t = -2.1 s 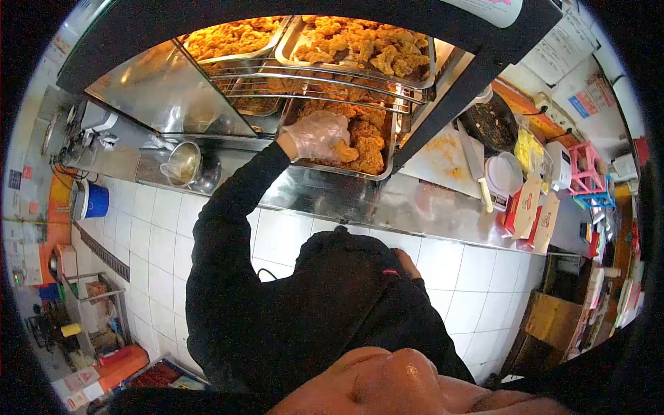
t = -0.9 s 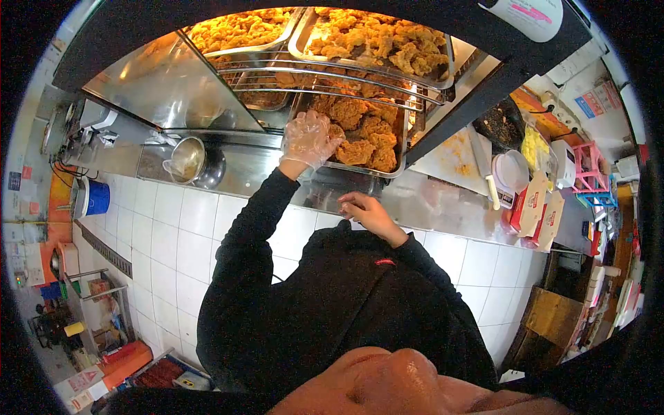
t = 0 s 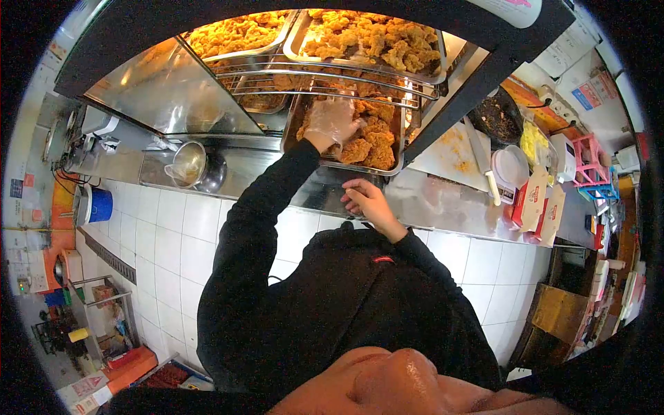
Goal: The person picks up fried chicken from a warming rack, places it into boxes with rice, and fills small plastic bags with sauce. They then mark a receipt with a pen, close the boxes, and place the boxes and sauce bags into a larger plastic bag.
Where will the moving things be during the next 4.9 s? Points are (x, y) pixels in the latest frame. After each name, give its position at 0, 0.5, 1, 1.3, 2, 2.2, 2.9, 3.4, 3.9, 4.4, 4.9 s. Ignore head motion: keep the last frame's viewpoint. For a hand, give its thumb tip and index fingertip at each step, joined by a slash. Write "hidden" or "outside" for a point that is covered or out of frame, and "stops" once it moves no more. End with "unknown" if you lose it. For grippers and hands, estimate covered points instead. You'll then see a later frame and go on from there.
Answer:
large fried chicken piece: (342, 111) (356, 131) (311, 147) (264, 176) (242, 227) (242, 231) (475, 206) (599, 229) (573, 232) (584, 234) hidden
steel tray of dark fried chicken: (347, 127) (347, 127) (348, 124) (346, 109) (355, 101) stops
sliding glass door: (174, 93) (174, 93) (174, 93) (174, 93) (165, 97) (191, 90) (333, 81) (328, 83) (323, 85) stops
left hand: (360, 122)/(343, 105) (347, 138)/(367, 138) (319, 163)/(313, 166) (272, 178)/(267, 184) (261, 214)/(241, 235) (260, 216)/(239, 237) (447, 216)/(425, 195) (589, 233)/(591, 222) (572, 229)/(568, 219) (554, 204)/(556, 185) (461, 242)/(460, 209)
right hand: (349, 191)/(345, 188) (352, 192)/(347, 190) (343, 163)/(337, 161) (338, 135)/(341, 133) (186, 113)/(166, 105) (214, 115)/(188, 107) (411, 150)/(401, 125) (508, 258)/(510, 253) (538, 272)/(539, 269) (555, 209)/(560, 203) (463, 152)/(467, 151)

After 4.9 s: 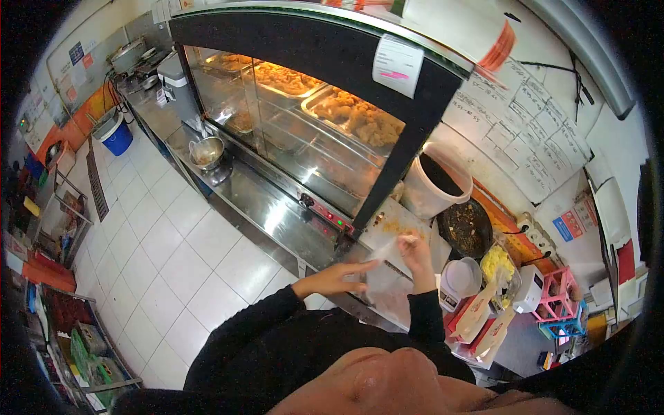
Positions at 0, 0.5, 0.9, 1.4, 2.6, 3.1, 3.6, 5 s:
pack of small plastic bags: hidden hidden hidden (141, 107) (157, 99) (155, 95) (147, 88) (151, 83)
left hand: (365, 288)/(376, 264) (284, 263)/(288, 261) (212, 345)/(212, 347) (173, 295)/(172, 301) (121, 148)/(120, 148) (146, 92)/(148, 91) (146, 83)/(150, 79) (137, 80)/(139, 79)
right hand: (407, 234)/(410, 234) (400, 175)/(404, 172) (409, 186)/(411, 187) (301, 244)/(301, 244) (154, 102)/(161, 92) (154, 98)/(159, 93) (149, 91)/(153, 91) (153, 80)/(155, 82)

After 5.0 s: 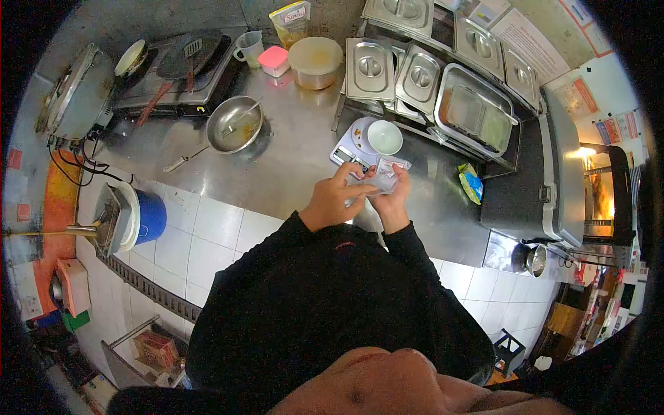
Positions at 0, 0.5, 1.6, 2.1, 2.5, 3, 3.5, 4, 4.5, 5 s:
pack of small plastic bags: (386, 174) (400, 177) hidden hidden (433, 169) stops
small clear plastic bag: hidden (363, 179) (296, 195) (315, 178) (306, 158) (314, 147) (335, 155) (317, 149) (313, 153) (273, 159)
small clear plastic bag: hidden (339, 179) hidden hidden (289, 179) (290, 173) hidden hidden hidden hidden
left hand: (363, 198)/(368, 191) (365, 187)/(353, 186) (290, 202)/(290, 204) (313, 193)/(304, 193) (299, 166)/(296, 168) (307, 151)/(300, 149) (334, 159)/(328, 159) (311, 151)/(306, 144) (325, 161)/(316, 141) (286, 161)/(280, 149)
right hand: (397, 166)/(380, 162) (421, 159)/(407, 160) (294, 192)/(302, 196) (313, 169)/(315, 166) (319, 148)/(318, 151) (319, 157)/(327, 156) (342, 142)/(345, 149) (324, 150)/(326, 148) (324, 143)/(341, 145) (365, 63)/(370, 56)

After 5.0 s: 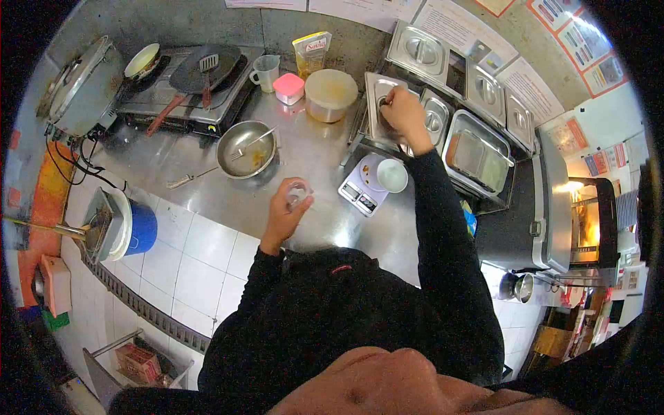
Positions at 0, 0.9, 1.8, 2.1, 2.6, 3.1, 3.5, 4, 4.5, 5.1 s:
small clear plastic bag: (298, 194) (290, 194) (287, 192) (293, 188) (353, 128) (401, 102) (404, 105) (400, 102) (377, 111) (407, 232)
rectangular steel lid: (386, 106) (326, 223) stops
black sauce ladle: hidden (387, 122) (396, 129) (402, 123) (420, 109) (434, 99) (436, 102) (434, 97) (401, 123) (390, 122)
left hand: (312, 197)/(305, 185) (304, 198)/(298, 188) (301, 193)/(297, 185) (306, 189)/(301, 181) (363, 139)/(356, 122) (410, 110)/(398, 99) (416, 110)/(403, 98) (411, 106)/(398, 90) (386, 121)/(380, 107) (412, 228)/(414, 218)
right hand: (388, 107)/(392, 100) (399, 137)/(400, 137) (422, 132)/(425, 130) (433, 135)/(433, 137) (450, 130)/(448, 130) (469, 117)/(468, 115) (472, 117)/(474, 113) (471, 119)/(470, 115) (423, 130)/(424, 128) (417, 235)/(411, 233)

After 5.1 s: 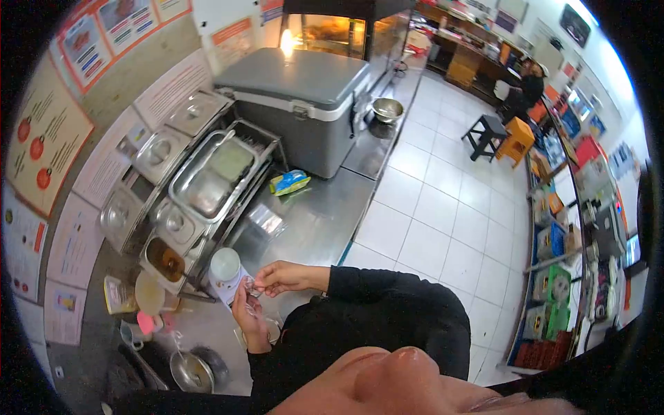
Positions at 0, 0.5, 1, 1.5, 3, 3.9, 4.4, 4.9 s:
small clear plastic bag: (252, 292) (284, 257) (299, 236) (308, 226) (318, 223) (316, 218) stops
left hand: (247, 288)/(243, 279) (294, 250)/(291, 237) (301, 213)/(297, 213) (303, 205)/(303, 208) (297, 209)/(302, 212) (323, 218)/(316, 219) (309, 221)/(306, 224) (298, 227)/(296, 225)
right hand: (257, 282)/(256, 285) (300, 245)/(301, 240) (313, 220)/(311, 218) (322, 193)/(323, 199) (320, 200)/(319, 206) (314, 214)/(317, 215) (317, 218)/(321, 219) (307, 219)/(307, 216)

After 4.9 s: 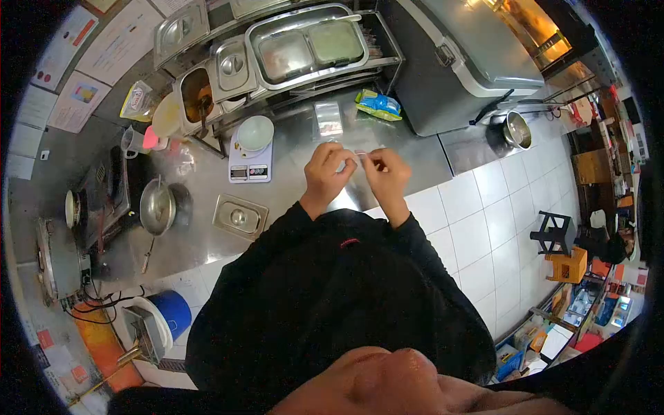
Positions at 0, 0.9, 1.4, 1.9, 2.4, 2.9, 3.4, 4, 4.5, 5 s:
small clear plastic bag: (354, 159) (195, 180) (175, 192) (162, 193) (168, 189) (173, 192) (169, 189) (168, 189) (166, 193) (162, 193)
black sauce ladle: (203, 105) (203, 105) (203, 105) (203, 103) (206, 94) (223, 94) (213, 85) (202, 83) (215, 95) (214, 79)
left hand: (349, 158)/(349, 155) (194, 182)/(184, 188) (176, 194)/(165, 188) (170, 190)/(160, 184) (175, 186)/(169, 180) (181, 186)/(173, 183) (177, 180)/(169, 179) (175, 181)/(168, 179) (174, 186)/(166, 185) (166, 186)/(159, 182)
right hand: (364, 157)/(367, 156) (201, 165)/(204, 171) (186, 189)/(193, 189) (202, 113)/(211, 108) (206, 84)/(207, 83) (227, 80)/(229, 76) (225, 69)/(230, 71) (203, 74)/(197, 72) (214, 83)/(216, 78) (224, 64)/(228, 62)

